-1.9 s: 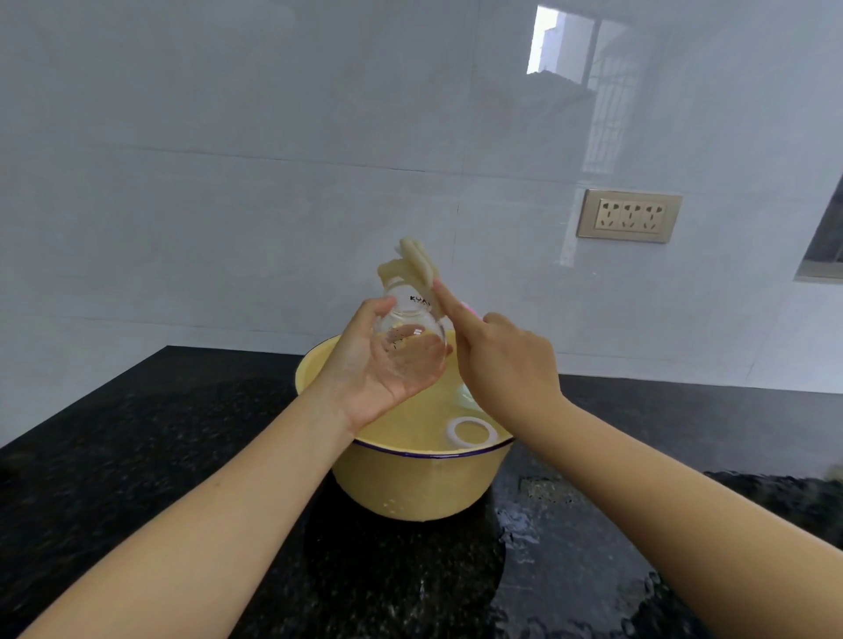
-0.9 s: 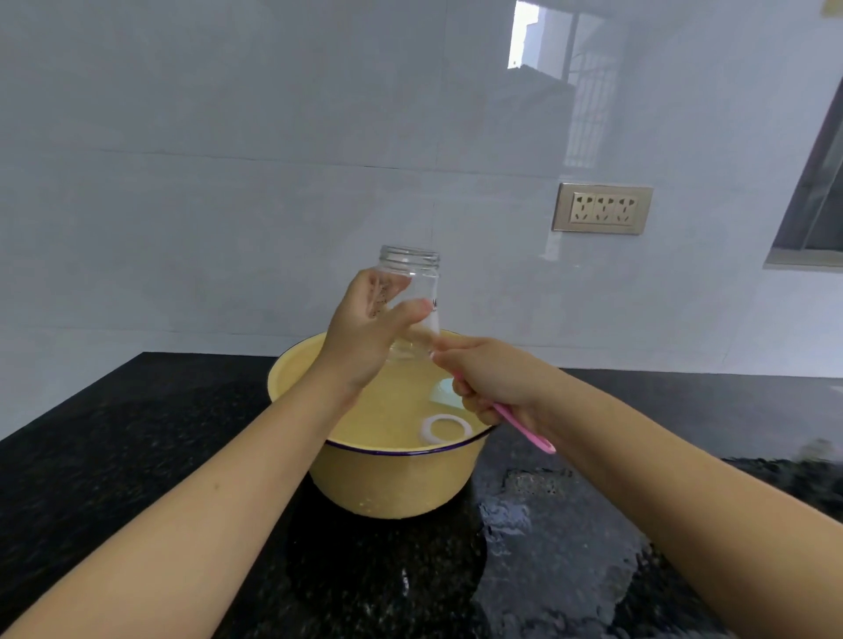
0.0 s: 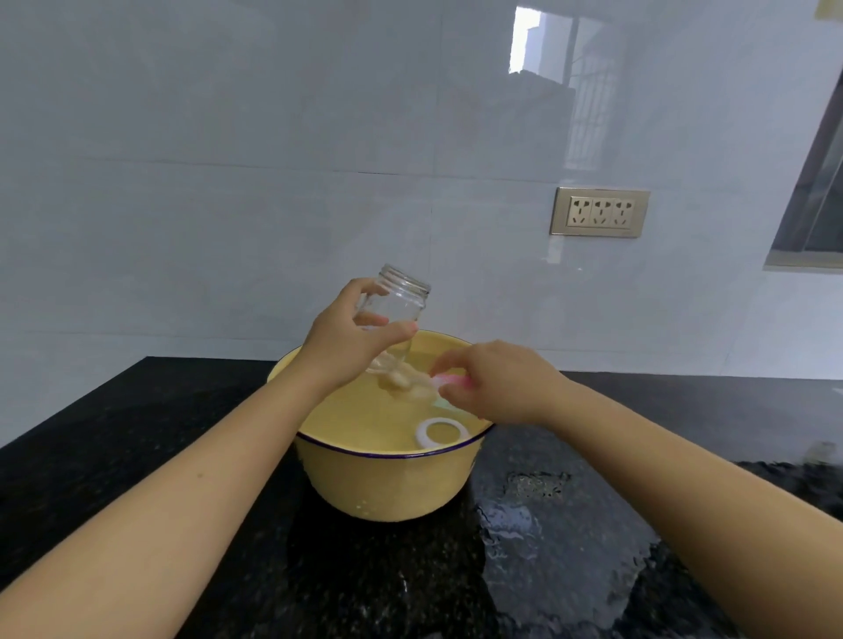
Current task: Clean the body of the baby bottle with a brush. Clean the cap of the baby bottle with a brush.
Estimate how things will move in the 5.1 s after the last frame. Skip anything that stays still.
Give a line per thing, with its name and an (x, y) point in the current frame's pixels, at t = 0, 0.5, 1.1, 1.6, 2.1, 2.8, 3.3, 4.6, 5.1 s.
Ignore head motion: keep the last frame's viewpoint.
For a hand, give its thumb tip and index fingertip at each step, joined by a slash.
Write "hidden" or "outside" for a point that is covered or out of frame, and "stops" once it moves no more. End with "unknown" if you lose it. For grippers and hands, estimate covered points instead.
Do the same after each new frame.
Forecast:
clear glass baby bottle: (391, 316) (383, 344) (390, 350) (389, 323) (399, 333) (412, 319) (432, 314) (522, 506) (521, 507)
pink-handled sponge brush: (447, 382) (383, 410) stops
left hand: (415, 322)/(393, 292) (408, 353)/(391, 321) (394, 369)/(382, 331) (398, 303)/(380, 276) (430, 325)/(416, 274) (393, 287)/(392, 308) (397, 302)/(440, 332) (391, 506)/(401, 502) (396, 494)/(401, 486)
right hand: (440, 377)/(422, 366) (419, 355)/(417, 328) (416, 315)/(406, 348) (421, 342)/(390, 370) (417, 384)/(396, 358) (407, 359)/(446, 288) (412, 323)/(441, 290) (515, 543)/(513, 461) (503, 453)/(522, 400)

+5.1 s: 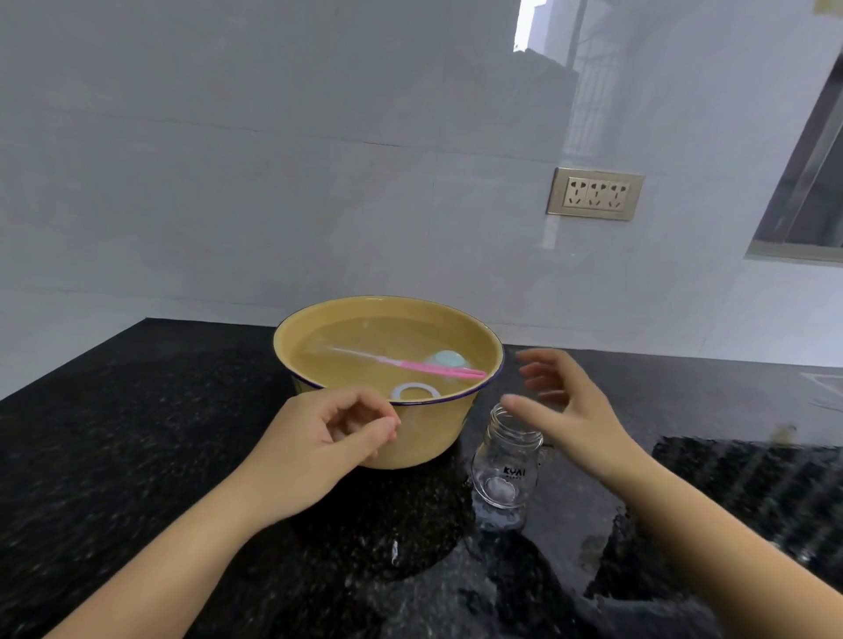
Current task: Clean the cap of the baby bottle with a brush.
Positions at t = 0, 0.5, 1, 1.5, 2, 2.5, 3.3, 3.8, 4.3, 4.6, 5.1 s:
pink-handled sponge brush: (393, 361) (393, 361) (396, 332) (419, 315) (435, 315) (434, 313) (437, 318) (436, 291) (422, 294) (428, 300) (398, 327)
white bottle cap ring: (415, 393) (415, 393) (415, 393) (415, 393) (412, 366) (379, 349) (366, 372) (363, 350) stops
left hand: (399, 428)/(403, 424) (402, 353)/(405, 357) (382, 344)/(382, 347) (400, 397)/(431, 383) (406, 401)/(438, 374) (378, 385)/(384, 353) (349, 396)/(382, 367) (365, 380)/(360, 349) (366, 378)/(371, 343) (369, 376)/(372, 342) (358, 375)/(375, 342)
right hand: (494, 404)/(514, 358) (420, 363)/(404, 338) (435, 333)/(408, 324) (436, 325)/(427, 312) (440, 326)/(433, 314) (426, 330)/(435, 316) (431, 330)/(440, 318) (450, 305)/(448, 289) (459, 284)/(425, 299) (451, 299)/(424, 306) (424, 348)/(433, 337)

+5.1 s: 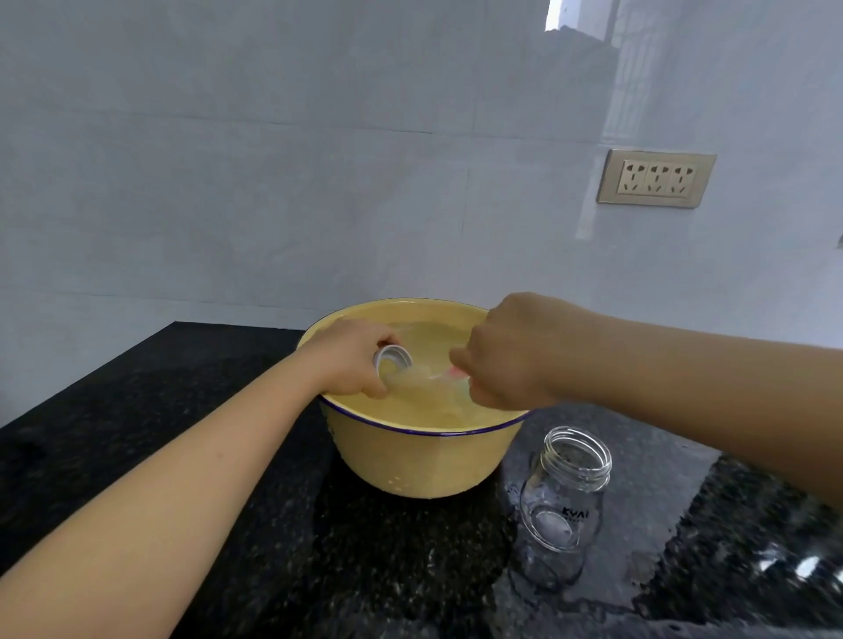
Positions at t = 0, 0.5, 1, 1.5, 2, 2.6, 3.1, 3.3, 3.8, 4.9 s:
pink-handled sponge brush: (454, 374) (453, 317) (469, 331) (456, 388) (449, 348) (468, 359) (465, 361) (478, 372) (527, 349) (444, 310)
white bottle cap ring: (393, 365) (410, 376) (397, 362) (395, 370) (402, 381) (398, 378) (397, 379) (397, 377) (405, 367) (415, 333)
left hand: (389, 390)/(407, 351) (399, 398)/(408, 371) (408, 386)/(408, 351) (392, 386)/(412, 354) (409, 404)/(398, 385) (406, 396)/(404, 364) (409, 398)/(417, 369) (400, 394)/(417, 365) (409, 379)/(403, 380) (416, 328)/(417, 325)
right hand: (466, 364)/(475, 350) (440, 309)/(448, 296) (462, 315)/(474, 311) (444, 381)/(492, 407) (457, 359)/(433, 346) (472, 353)/(439, 345) (458, 355)/(426, 340) (476, 363)/(439, 352) (518, 339)/(471, 323) (470, 320)/(414, 281)

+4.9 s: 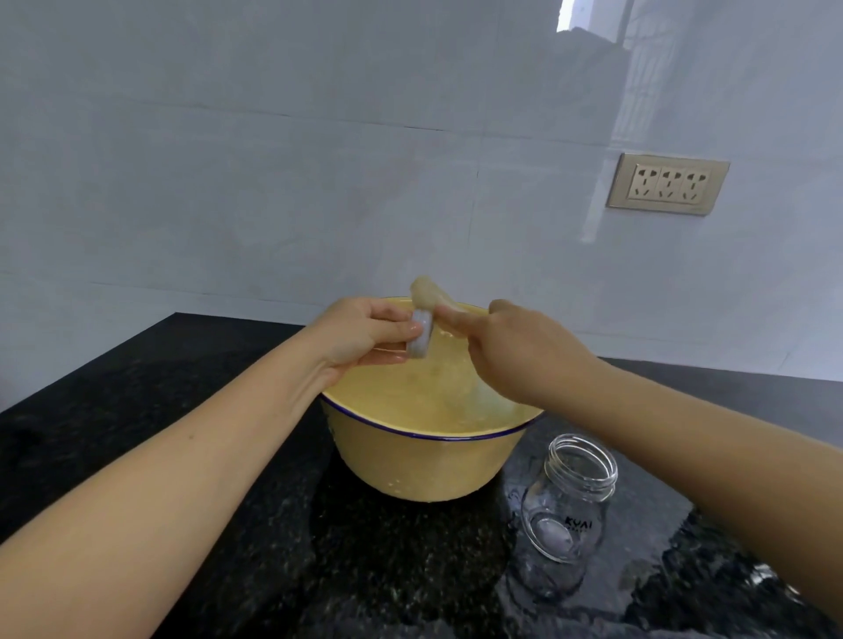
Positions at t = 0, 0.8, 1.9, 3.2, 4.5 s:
pink-handled sponge brush: (450, 311) (432, 317) (478, 302) hidden (467, 427)
white bottle cap ring: (420, 333) (412, 336) (427, 287) (420, 314) (571, 394)
left hand: (421, 329)/(422, 325) (417, 318)/(419, 318) (401, 264)/(424, 263) (404, 288)/(418, 304) (453, 391)/(459, 392)
right hand: (476, 322)/(421, 281) (453, 326)/(411, 281) (490, 304)/(455, 258) (459, 352)/(437, 323) (541, 435)/(544, 371)

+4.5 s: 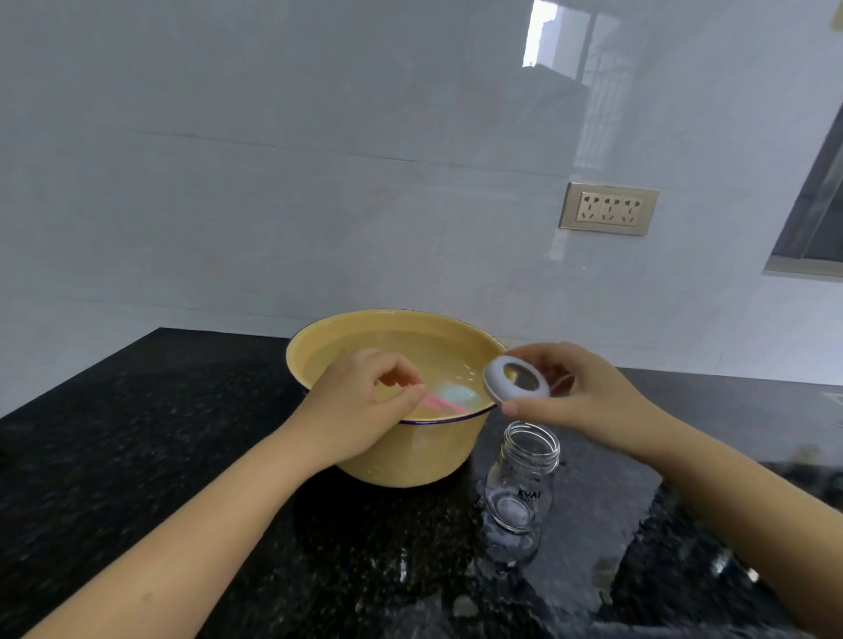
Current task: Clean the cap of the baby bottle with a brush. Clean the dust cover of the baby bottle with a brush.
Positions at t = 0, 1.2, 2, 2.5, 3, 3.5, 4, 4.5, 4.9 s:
pink-handled sponge brush: (432, 401) (432, 401) (418, 342) (456, 342) (463, 347) (461, 348) (459, 349) (464, 337) (435, 349)
white bottle cap ring: (516, 382) (532, 440) stops
pale blue dust cover: (456, 395) (456, 395) (456, 395) (456, 395) (448, 399) (404, 362) (390, 395) (381, 385) (394, 378)
left hand: (421, 383)/(426, 384) (411, 379)/(416, 382) (359, 344)/(362, 346) (418, 376)/(421, 362) (441, 419)/(449, 390) (417, 375)/(406, 358) (383, 414)/(409, 376) (370, 410)/(378, 370) (379, 409)/(402, 360)
right hand: (492, 415)/(495, 364) (446, 373)/(448, 367) (449, 342)/(411, 330) (474, 343)/(454, 333) (473, 348)/(453, 339) (476, 347)/(451, 340) (466, 347)/(452, 342) (494, 345)/(466, 333) (462, 340)/(443, 348)

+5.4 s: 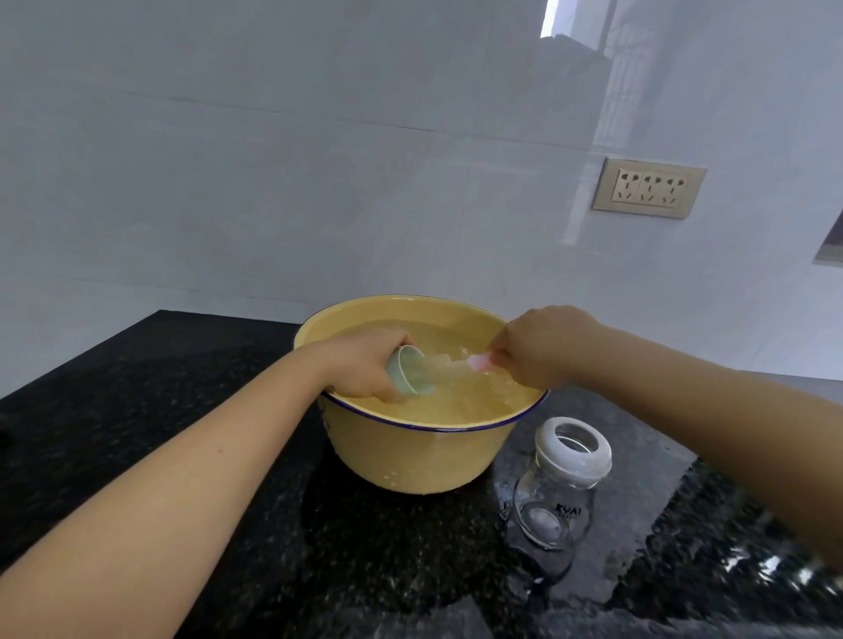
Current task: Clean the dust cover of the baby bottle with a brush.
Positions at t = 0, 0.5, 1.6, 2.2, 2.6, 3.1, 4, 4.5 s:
pink-handled sponge brush: (479, 361) (454, 386) (470, 383) (460, 339) (473, 378) (525, 319) (488, 360) (433, 337)
pale blue dust cover: (411, 370) (407, 371) (408, 355) (405, 353) (414, 357) (414, 364) (414, 359) (417, 352)
left hand: (406, 401)/(419, 357) (398, 392)/(419, 355) (408, 380)/(417, 326) (406, 378)/(417, 319) (411, 385)/(422, 325) (428, 372)/(415, 354) (409, 349)/(399, 363) (397, 337)/(413, 337)
right hand: (471, 354)/(498, 357) (441, 401)/(495, 413) (451, 379)/(509, 392) (448, 343)/(441, 329) (482, 376)/(435, 363) (520, 322)/(496, 304) (496, 351)/(474, 343) (459, 358)/(414, 313)

